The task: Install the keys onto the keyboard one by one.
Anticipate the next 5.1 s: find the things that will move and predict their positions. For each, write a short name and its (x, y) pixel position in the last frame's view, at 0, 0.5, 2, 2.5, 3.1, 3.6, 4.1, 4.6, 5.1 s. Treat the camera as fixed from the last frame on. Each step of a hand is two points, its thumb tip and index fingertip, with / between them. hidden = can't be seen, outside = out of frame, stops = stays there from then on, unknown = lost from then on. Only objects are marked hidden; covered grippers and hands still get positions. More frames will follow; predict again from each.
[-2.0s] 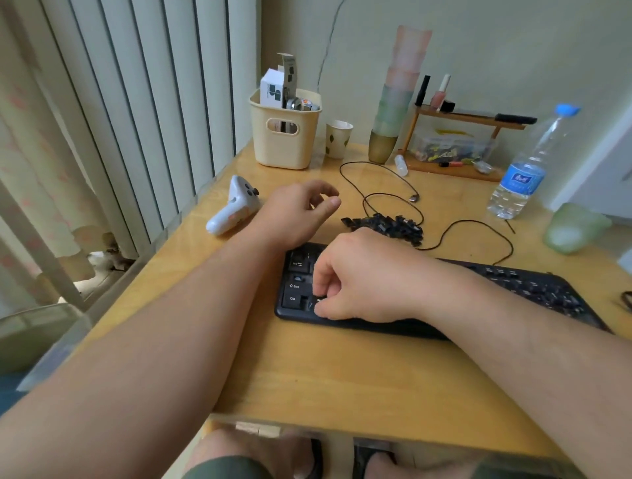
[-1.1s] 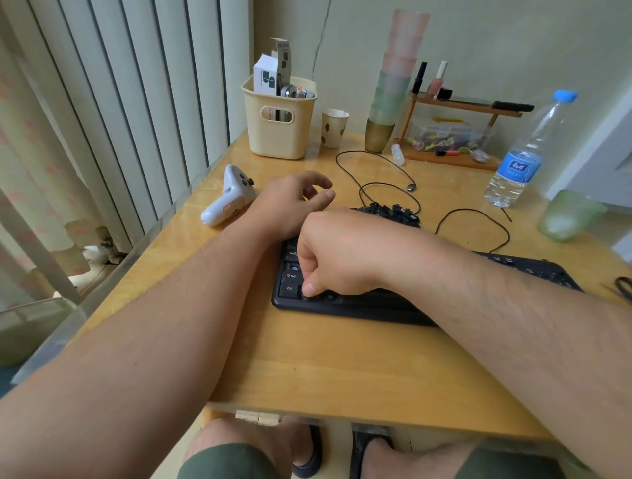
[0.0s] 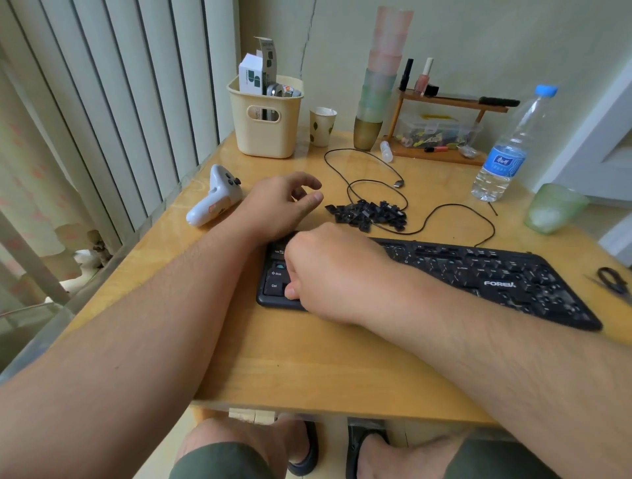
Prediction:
left hand: (320, 190)/(320, 184) (317, 192)/(318, 182) (316, 198)/(319, 183) (315, 198)/(319, 184) (316, 201)/(320, 185) (317, 203)/(320, 185) (311, 204)/(320, 186) (319, 200)/(322, 201) (327, 210)/(327, 213)
right hand: (287, 285)/(304, 279) (282, 297)/(292, 286) (286, 293)/(288, 291) (287, 276)/(292, 282) (287, 284)/(293, 281) (287, 275)/(298, 270) (286, 278)/(305, 266) (307, 255)/(334, 248) (362, 217)/(368, 213)

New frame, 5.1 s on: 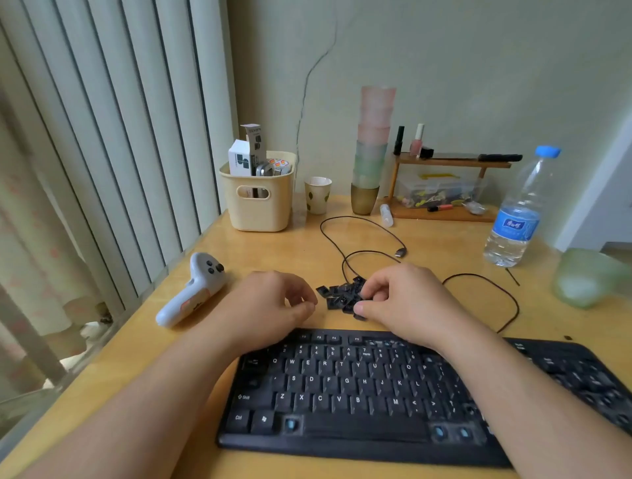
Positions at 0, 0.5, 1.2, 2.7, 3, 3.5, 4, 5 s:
black number keycap: hidden hidden (364, 291) (355, 297) (355, 298) (359, 302) (399, 297) (561, 371)
left hand: (313, 300)/(315, 302) (339, 308)/(346, 303) (363, 305)/(364, 284) (354, 296)/(351, 305) (355, 299)/(349, 309) (352, 298)/(360, 306) (365, 308)/(367, 313) (509, 347)/(547, 354)
right hand: (355, 305)/(361, 299) (359, 307)/(364, 310) (370, 288)/(365, 287) (355, 307)/(351, 296) (363, 304)/(350, 296) (362, 308)/(355, 298) (402, 302)/(393, 296) (563, 373)/(552, 366)

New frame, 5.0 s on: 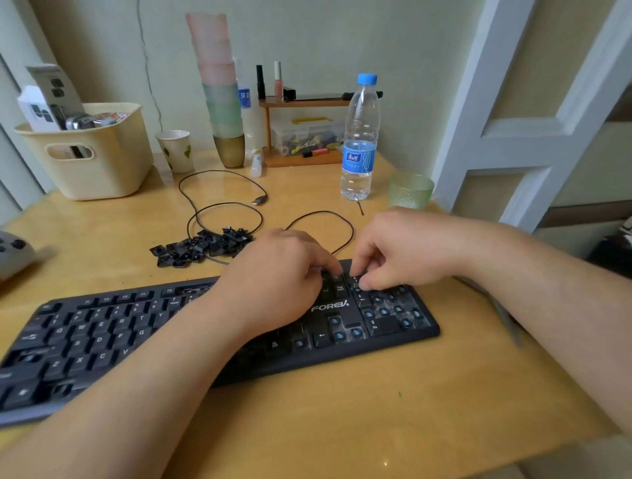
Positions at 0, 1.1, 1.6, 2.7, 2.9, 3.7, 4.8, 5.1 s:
black number keycap: (357, 281) (350, 255) (347, 257) (345, 238) (345, 246) (373, 258) (369, 261) (374, 249)
left hand: (310, 268)/(344, 268) (345, 252)/(340, 228) (340, 264)/(340, 232) (339, 245)/(333, 225) (342, 250)/(336, 227) (313, 271)/(342, 265) (309, 270)/(341, 263) (320, 268)/(345, 262)
right hand: (358, 282)/(352, 277) (352, 272)/(355, 253) (355, 259)/(345, 243) (350, 253)/(335, 224) (348, 258)/(334, 238) (369, 270)/(367, 258) (369, 260)/(359, 259) (376, 244)/(359, 243)

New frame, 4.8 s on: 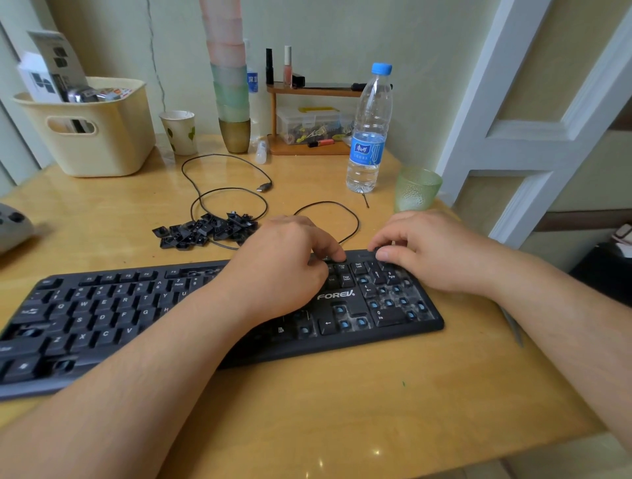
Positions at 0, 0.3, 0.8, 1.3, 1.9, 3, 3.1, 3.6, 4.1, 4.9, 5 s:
black number keycap: (375, 253) (382, 240) (380, 251) (361, 239) (372, 251) (182, 246) (186, 259) (190, 266) (191, 264) (187, 283) (187, 283)
left hand: (317, 258)/(349, 253) (329, 257)/(354, 252) (338, 260)/(357, 257) (335, 255)/(351, 248) (332, 256)/(353, 250) (151, 245)/(160, 243) (168, 258)/(178, 252) (177, 285)/(200, 267) (178, 281)/(194, 271) (148, 228)/(146, 250) (140, 229)/(137, 248)
right hand: (376, 252)/(366, 251) (384, 235)/(367, 233) (379, 265)/(369, 245) (362, 252)/(355, 235) (374, 266)/(370, 252) (188, 252)/(185, 240) (193, 266)/(190, 255) (197, 272)/(195, 260) (195, 270)/(194, 257) (186, 249)/(173, 242) (181, 267)/(169, 264)

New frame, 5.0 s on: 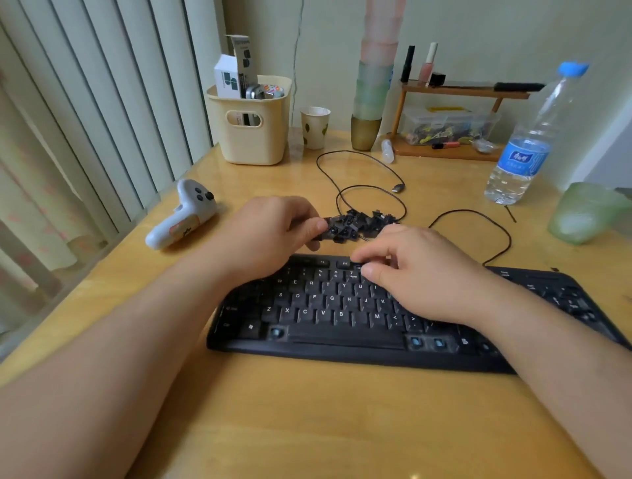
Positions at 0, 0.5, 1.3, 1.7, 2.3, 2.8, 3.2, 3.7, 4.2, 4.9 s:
black 7 and ampersand keycap: hidden (343, 270) (342, 268) (332, 220) (351, 210) (358, 206) (361, 205) (373, 224) (352, 275) (351, 275)
left hand: (327, 222)/(320, 238) (344, 275)/(352, 258) (344, 277)/(351, 261) (325, 225)/(328, 218) (343, 215)/(352, 207) (343, 217)/(352, 206) (347, 215)/(352, 217) (327, 237)/(334, 220) (322, 223)/(336, 219) (356, 267)/(344, 241)
right hand: (360, 262)/(344, 256) (356, 276)/(347, 265) (344, 274)/(351, 280) (370, 218)/(370, 211) (343, 225)/(346, 196) (354, 215)/(360, 190) (370, 210)/(360, 189) (370, 235)/(369, 226) (349, 279)/(357, 280) (349, 278)/(352, 277)

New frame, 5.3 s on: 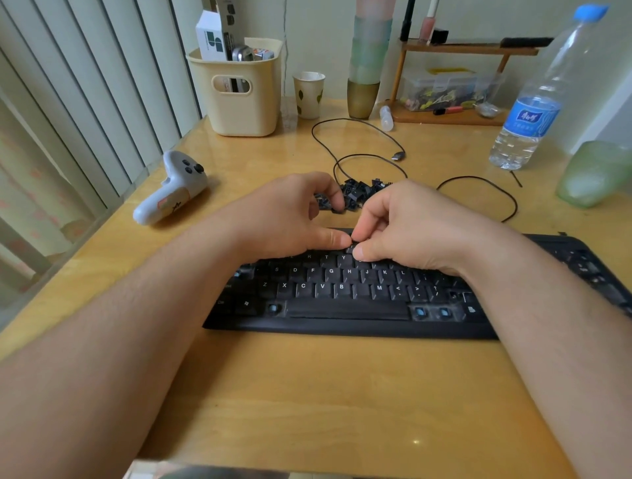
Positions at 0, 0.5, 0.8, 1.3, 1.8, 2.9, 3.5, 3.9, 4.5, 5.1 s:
black numpad 7 keycap: hidden hidden hidden (340, 183) (567, 178) (586, 218) (579, 229) (578, 224) (549, 258) (555, 267)
left hand: (355, 237)/(343, 208) (357, 242)/(340, 209) (322, 207)/(336, 186) (347, 199)/(374, 167) (542, 194)/(565, 138) (584, 232)/(589, 195) (568, 222)/(571, 203) (572, 215)/(563, 195) (523, 236)/(544, 239) (559, 259)/(566, 259)
right hand: (348, 254)/(355, 246) (352, 247)/(350, 246) (354, 228)/(357, 226) (366, 189)/(344, 158) (569, 181)/(561, 161) (586, 215)/(592, 199) (581, 238)/(576, 228) (581, 231)/(573, 222) (554, 258)/(542, 256) (553, 267)/(563, 272)

